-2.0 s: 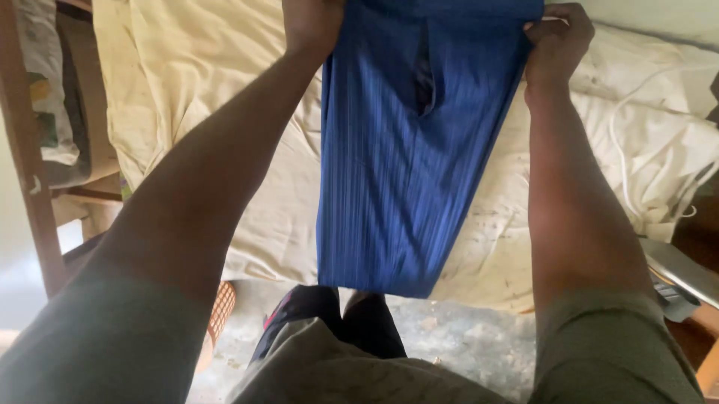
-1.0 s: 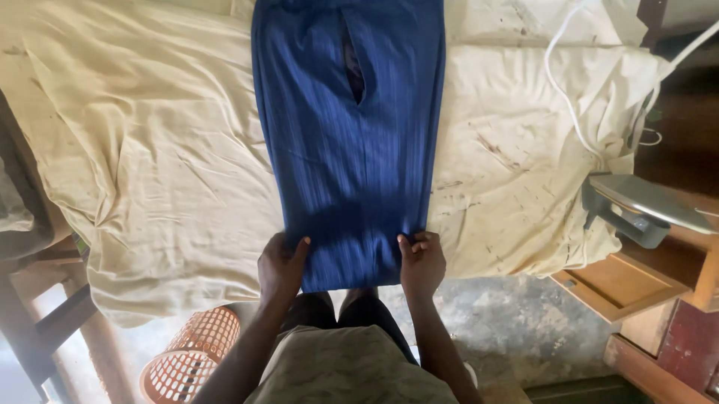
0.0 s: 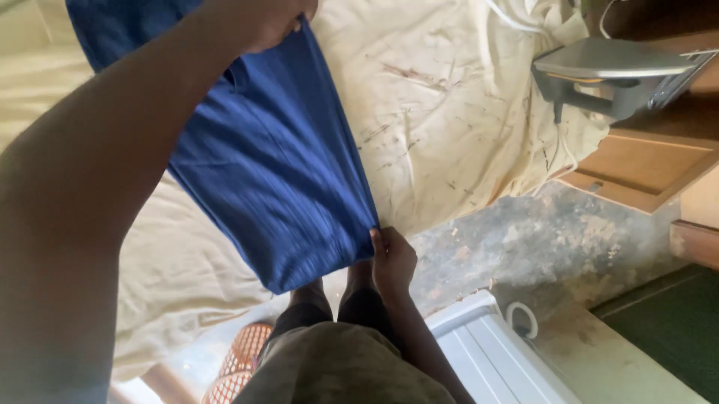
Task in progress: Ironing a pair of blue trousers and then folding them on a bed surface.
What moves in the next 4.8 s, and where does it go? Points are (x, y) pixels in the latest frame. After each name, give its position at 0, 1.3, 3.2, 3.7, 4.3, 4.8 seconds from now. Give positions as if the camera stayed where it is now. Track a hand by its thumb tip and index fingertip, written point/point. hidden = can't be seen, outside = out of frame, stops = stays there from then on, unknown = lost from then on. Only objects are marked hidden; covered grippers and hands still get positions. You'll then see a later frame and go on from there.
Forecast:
blue trousers: (270, 140) (283, 148) hidden (250, 153) (265, 157) (246, 161)
left hand: (295, 22)/(298, 14) (269, 247)/(262, 264) unknown
right hand: (374, 229)/(378, 241) (353, 235)/(369, 231) unknown

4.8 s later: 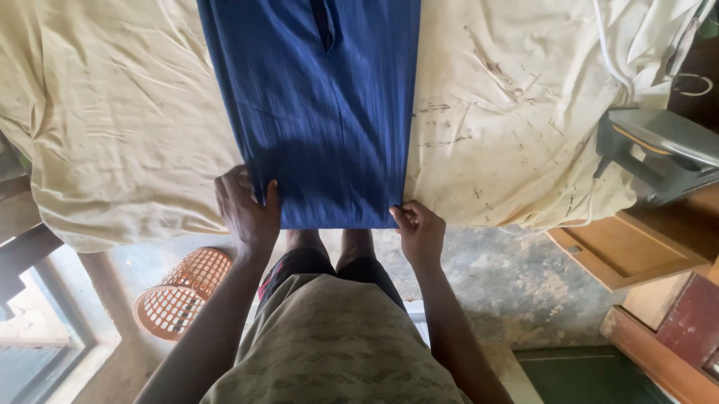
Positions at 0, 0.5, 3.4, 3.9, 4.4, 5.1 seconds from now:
blue trousers: (320, 95) (319, 89) hidden (264, 101) stops
grey electric iron: (659, 149) (659, 149) (659, 149) (659, 149) (659, 149) (471, 135)
left hand: (273, 181)/(247, 167) (260, 195)/(243, 194) unknown

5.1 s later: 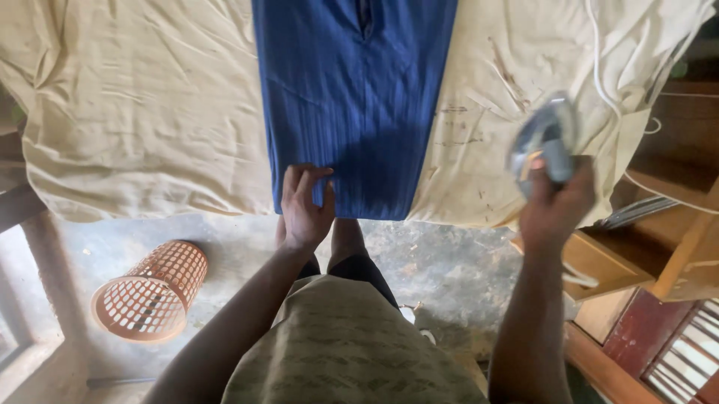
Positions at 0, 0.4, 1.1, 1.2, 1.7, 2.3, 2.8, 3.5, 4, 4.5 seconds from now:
blue trousers: (351, 90) (329, 56) (359, 48) (359, 48) (359, 48) (385, 40) (374, 18) (351, 71) stops
grey electric iron: (544, 146) (288, 135) (260, 83) (264, 126) (283, 94) (320, 58) (309, 4) (287, 22) (313, 18) (302, 30)
left hand: (324, 184)/(325, 173) (263, 196)/(248, 181) (237, 194)/(236, 187) (233, 190)/(231, 186) (228, 147)/(227, 140) (256, 137)/(252, 148) (278, 139)/(262, 134) (235, 101)/(238, 96) outside outside
right hand: (537, 159)/(554, 164) (272, 125)/(294, 120) (243, 52)/(260, 40) (250, 99)/(263, 87) (277, 73)/(287, 55) (308, 20)/(326, 18) outside outside outside outside

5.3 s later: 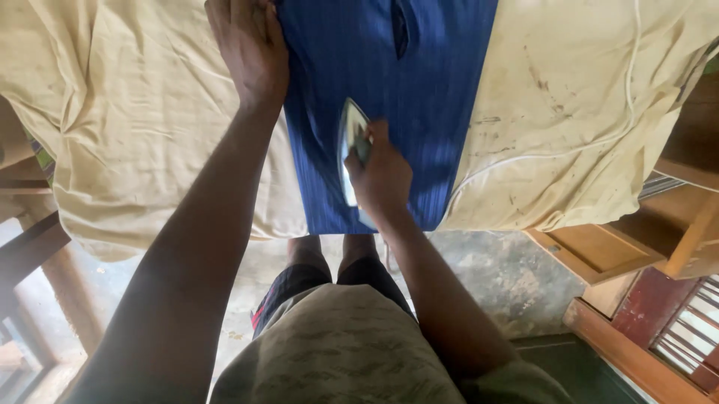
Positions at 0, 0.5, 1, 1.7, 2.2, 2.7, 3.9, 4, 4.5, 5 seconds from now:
blue trousers: (384, 95) (384, 95) (384, 95) (384, 95) (384, 95) (384, 95) (338, 134) (332, 145) (290, 181) (236, 227)
grey electric iron: (356, 155) (469, 77) (409, 179) (443, 89) (444, 175) (385, 154) (275, 228) (304, 237) (304, 239) (315, 233)
left hand: (269, 4)/outside (258, 6)/outside (381, 78)/(365, 20) (351, 45)/outside (344, 36)/outside (316, 151)/(276, 117) (338, 223)/(324, 207) (335, 227)/(322, 211) (321, 247)/(304, 247) (296, 260)/(285, 260)
right hand: (352, 142)/(369, 126) (484, 43)/(506, 34) (408, 164)/(424, 154) (456, 53)/(477, 46) (446, 161)/(468, 158) (381, 164)/(396, 151) (261, 229)/(274, 216) (295, 235)/(308, 225) (287, 229)/(301, 221) (299, 216)/(303, 209)

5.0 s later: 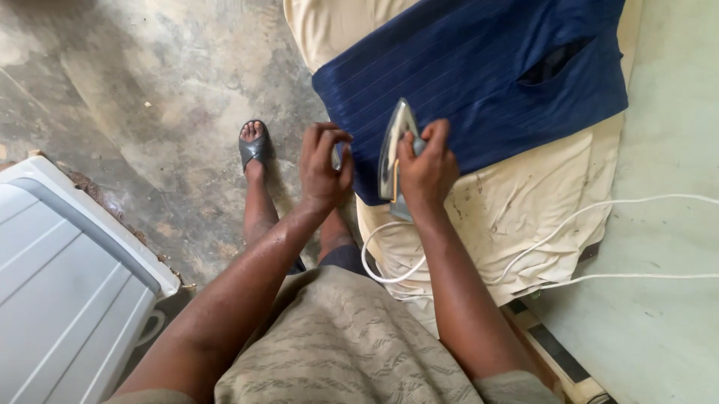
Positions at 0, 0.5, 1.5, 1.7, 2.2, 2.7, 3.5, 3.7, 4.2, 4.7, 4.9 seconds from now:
blue trousers: (472, 90) (472, 90) (503, 65) (492, 96) (492, 96) (492, 96) (492, 96) (492, 96) (492, 96) (516, 110) (509, 103)
grey electric iron: (400, 155) (466, 151) (425, 132) (416, 127) (526, 131) (522, 139) (405, 103) (393, 108) (401, 138) (407, 110) (418, 141)
left hand: (345, 150)/(345, 139) (399, 186)/(401, 171) (399, 186)/(398, 181) (383, 166)/(383, 155) (435, 152)/(439, 105) (437, 149)/(440, 100) (372, 113)/(372, 99) (350, 109)/(348, 99) (334, 100)/(331, 81) (356, 119)/(348, 107) (349, 130)/(341, 118)
right hand: (410, 129)/(429, 132) (474, 116)/(494, 118) unknown

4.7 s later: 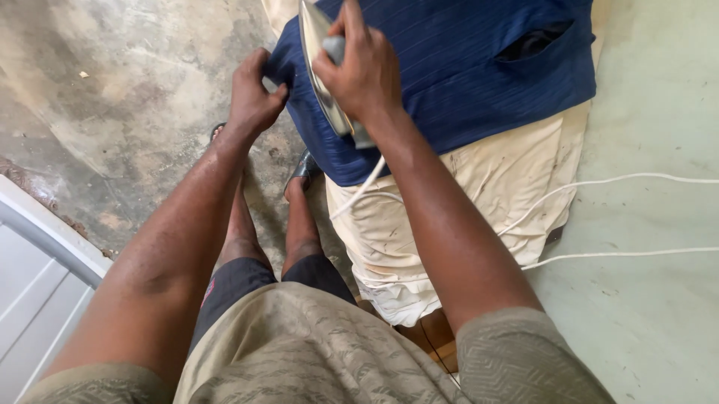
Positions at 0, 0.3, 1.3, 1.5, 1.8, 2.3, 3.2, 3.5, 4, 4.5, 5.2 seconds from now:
blue trousers: (444, 73) (437, 63) (420, 71) (414, 60) (407, 55) (404, 51) (230, 122) (211, 141) (233, 152) (203, 164) (66, 170)
grey electric iron: (329, 70) (342, 108) (331, 61) (328, 60) (337, 77) (341, 71) (318, 110) (324, 115) (331, 88) (357, 173) (316, 157)
left hand: (280, 83)/(269, 66) (271, 95)/(262, 79) (247, 152)/(236, 145) (237, 164)/(224, 158) (224, 161)/(219, 145) (193, 174)/(189, 166) (128, 164)/(139, 162) (126, 179)/(131, 168) (126, 168)/(134, 158) (120, 171)/(121, 157) (51, 145)/(61, 125)
right hand: (320, 47)/(339, 31) (335, 95)/(350, 79) (323, 39)/(338, 19) (321, 38)/(337, 18) (331, 59)/(347, 42) (340, 44)/(355, 31) (312, 82)/(325, 71) (320, 81)/(332, 71) (324, 57)/(338, 44) (357, 148)/(370, 140) (314, 124)/(331, 120)

